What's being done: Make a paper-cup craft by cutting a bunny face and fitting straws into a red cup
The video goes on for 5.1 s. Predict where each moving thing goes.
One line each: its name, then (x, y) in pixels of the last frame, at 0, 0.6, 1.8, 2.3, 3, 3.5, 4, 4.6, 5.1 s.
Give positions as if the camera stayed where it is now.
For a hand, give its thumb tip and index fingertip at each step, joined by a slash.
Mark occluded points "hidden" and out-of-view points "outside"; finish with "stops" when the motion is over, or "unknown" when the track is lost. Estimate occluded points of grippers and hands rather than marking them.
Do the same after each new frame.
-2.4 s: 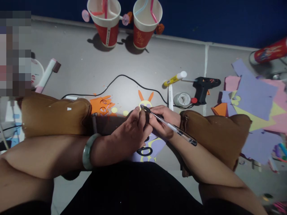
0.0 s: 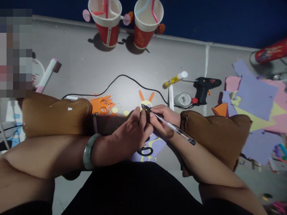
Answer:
clear pen with black grip: (169, 124) (169, 124) (170, 125) (171, 125) (177, 125) stops
left hand: (145, 132)/(149, 118) (145, 134)/(149, 118) (145, 135)/(149, 118) (145, 135)/(149, 119) (144, 135)/(147, 119) (145, 137)/(147, 119) stops
right hand: (150, 114)/(148, 112) (150, 114)/(150, 112) (152, 114)/(151, 113) (151, 115)/(151, 113) (156, 114)/(157, 112) stops

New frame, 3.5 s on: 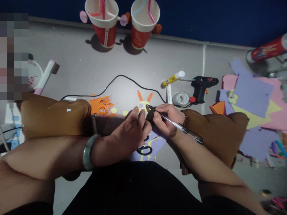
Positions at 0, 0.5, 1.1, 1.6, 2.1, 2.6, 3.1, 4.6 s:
clear pen with black grip: (174, 124) (174, 124) (174, 124) (174, 124) (175, 124) (178, 124) (176, 124) (180, 126)
right hand: (155, 113)/(155, 111) (155, 114)/(155, 113) (155, 114)/(155, 112) (155, 113)/(156, 111) (156, 112)/(158, 112) (157, 112)/(159, 113) (156, 112)/(158, 113) (158, 114)/(160, 113)

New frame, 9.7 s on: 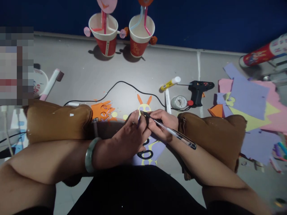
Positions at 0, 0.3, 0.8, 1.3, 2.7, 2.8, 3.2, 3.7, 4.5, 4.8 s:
clear pen with black grip: (168, 129) (168, 129) (167, 129) (167, 129) (173, 131) (173, 130) (172, 130) (172, 131) (176, 132) (170, 133)
right hand: (149, 119)/(150, 120) (149, 120)/(150, 120) (149, 120)/(149, 121) (150, 118)/(151, 119) (155, 118)/(156, 119) (154, 118)/(155, 119) (154, 118)/(153, 118) (155, 117)/(155, 119) (157, 118)/(158, 121) (151, 122)/(152, 123)

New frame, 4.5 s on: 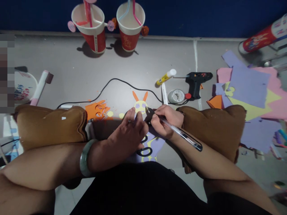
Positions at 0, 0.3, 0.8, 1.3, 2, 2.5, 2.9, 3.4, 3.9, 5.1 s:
clear pen with black grip: (174, 128) (167, 130) (165, 127) stops
right hand: (154, 115)/(155, 117) (148, 119)/(149, 121) (147, 116)/(147, 118) (147, 116)/(147, 117) (146, 117)/(146, 119) (146, 117)/(147, 117) (147, 116)/(147, 117) (147, 117)/(148, 118) (145, 117)/(146, 119) (147, 116)/(147, 117)

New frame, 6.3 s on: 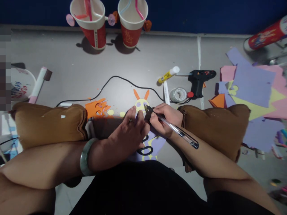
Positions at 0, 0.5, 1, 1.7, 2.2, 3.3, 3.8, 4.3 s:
clear pen with black grip: (171, 126) (173, 126) (172, 126) (172, 126) (174, 127) (166, 127) stops
right hand: (152, 113)/(153, 115) (154, 113)/(155, 115) (152, 114)/(153, 115) (153, 114)/(154, 115) (153, 113)/(154, 115) (147, 116)/(148, 118) (147, 116)/(147, 118) (147, 116)/(148, 116)

